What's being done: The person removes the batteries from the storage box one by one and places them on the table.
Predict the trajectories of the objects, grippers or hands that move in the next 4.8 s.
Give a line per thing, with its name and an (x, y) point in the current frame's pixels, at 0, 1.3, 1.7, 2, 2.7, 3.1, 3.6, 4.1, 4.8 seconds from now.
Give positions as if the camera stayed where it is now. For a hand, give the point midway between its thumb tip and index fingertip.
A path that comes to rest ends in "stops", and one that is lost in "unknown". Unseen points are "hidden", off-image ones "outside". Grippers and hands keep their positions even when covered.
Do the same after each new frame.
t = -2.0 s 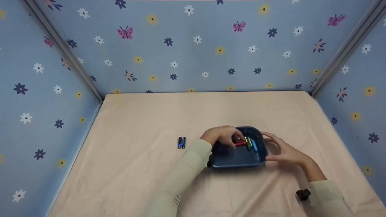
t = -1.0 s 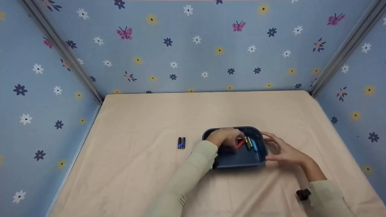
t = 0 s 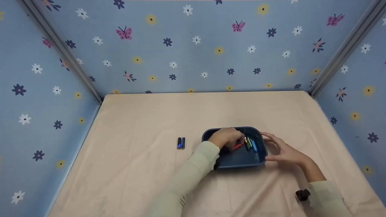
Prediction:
red battery: (237, 146) (235, 141) (228, 138) (223, 136) (206, 130) (193, 131) (181, 134) (176, 136) (176, 140)
left hand: (231, 144) (230, 139) (223, 136) (218, 134) (201, 129) (189, 130) (177, 133) (171, 134) (172, 139)

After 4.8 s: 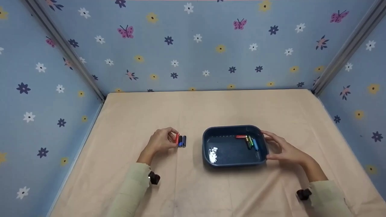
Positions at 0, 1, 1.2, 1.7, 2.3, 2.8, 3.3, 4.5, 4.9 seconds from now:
left hand: (173, 137) (173, 138) (172, 134) (176, 128) (188, 125) (201, 125) (213, 123) (234, 134) (236, 135)

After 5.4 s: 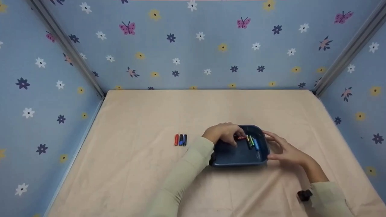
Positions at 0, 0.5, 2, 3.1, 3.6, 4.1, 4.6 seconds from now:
red battery with silver tip: (242, 137) (243, 139) (239, 144) (237, 140) (229, 135) (216, 131) (200, 127)
left hand: (237, 139) (238, 137) (233, 142) (232, 138) (224, 133) (212, 129) (195, 126)

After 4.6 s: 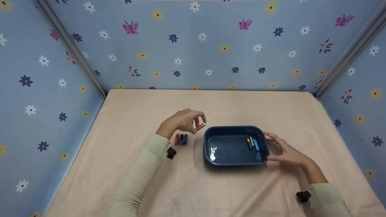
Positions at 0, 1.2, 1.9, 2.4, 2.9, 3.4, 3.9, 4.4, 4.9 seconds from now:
red battery with silver tip: (200, 127) (174, 129) (173, 137) stops
left hand: (196, 126) (170, 128) (169, 135) (171, 138) (171, 137) (173, 124) (190, 122) (208, 125) (223, 130)

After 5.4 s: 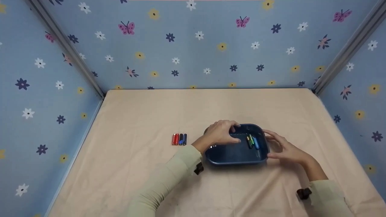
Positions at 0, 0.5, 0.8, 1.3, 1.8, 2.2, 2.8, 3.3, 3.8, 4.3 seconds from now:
left hand: (235, 131) (241, 136) (242, 137) (243, 138) (245, 141) (247, 143) (244, 143) (243, 141) (243, 138) (241, 139)

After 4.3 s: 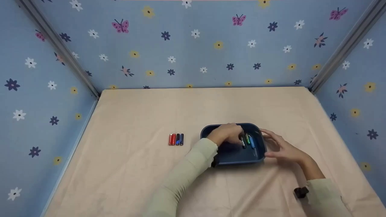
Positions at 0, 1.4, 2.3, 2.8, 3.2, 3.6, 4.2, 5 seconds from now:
black and gold battery: (243, 143) (240, 140) (236, 143) (240, 143) (242, 141) (242, 132) (229, 130) (195, 129)
left hand: (238, 139) (235, 139) (232, 140) (235, 139) (237, 138) (235, 130) (222, 129) (189, 127)

